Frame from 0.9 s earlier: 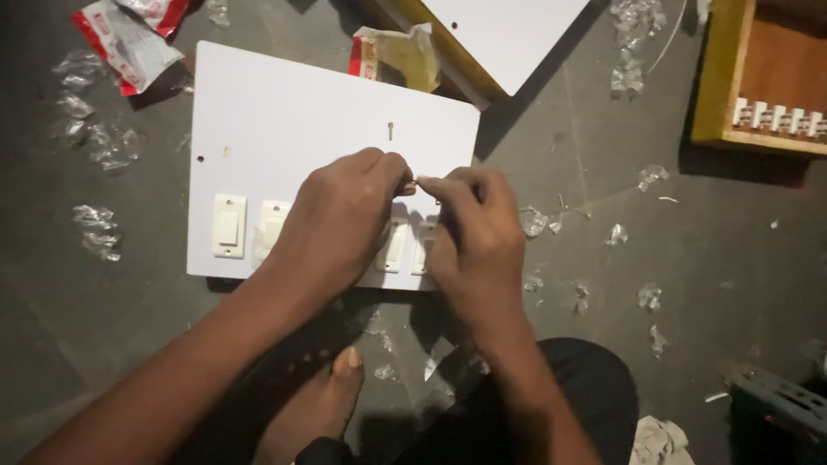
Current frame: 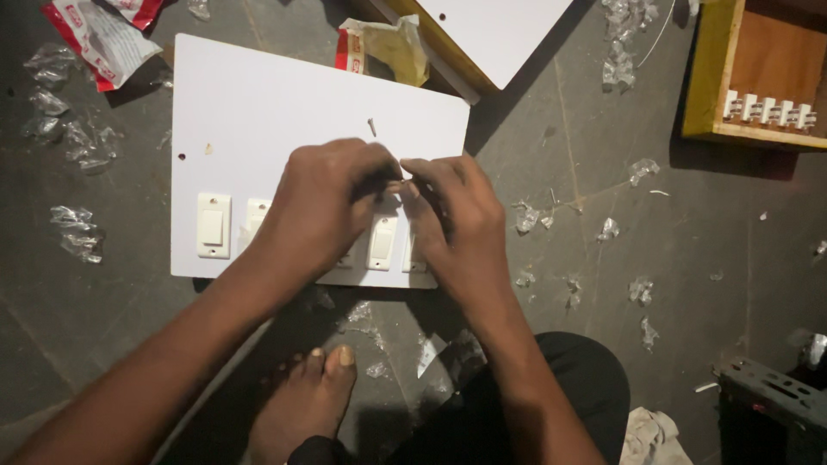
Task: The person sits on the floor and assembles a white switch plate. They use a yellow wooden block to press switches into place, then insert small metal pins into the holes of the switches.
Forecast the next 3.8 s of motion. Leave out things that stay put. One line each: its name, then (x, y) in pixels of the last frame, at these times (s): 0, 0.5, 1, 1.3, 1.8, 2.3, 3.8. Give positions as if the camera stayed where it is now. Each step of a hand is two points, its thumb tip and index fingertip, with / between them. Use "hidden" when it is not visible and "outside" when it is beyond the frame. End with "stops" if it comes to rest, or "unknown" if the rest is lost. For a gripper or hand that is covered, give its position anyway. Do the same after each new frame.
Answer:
small metal screw: (372, 127) (372, 127) (372, 127) (372, 127) (372, 127) (372, 127) (388, 250)
left hand: (395, 198)/(393, 172) (388, 176)/(381, 161) (387, 174)/(378, 164) (385, 172)/(376, 162) (395, 183)/(385, 176) (383, 254)/(410, 192) (385, 204)/(395, 169)
right hand: (408, 194)/(412, 166) (428, 199)/(414, 160) (418, 201)/(407, 168) (420, 194)/(411, 171) (407, 197)/(411, 162) (424, 244)/(431, 234) (402, 217)/(406, 196)

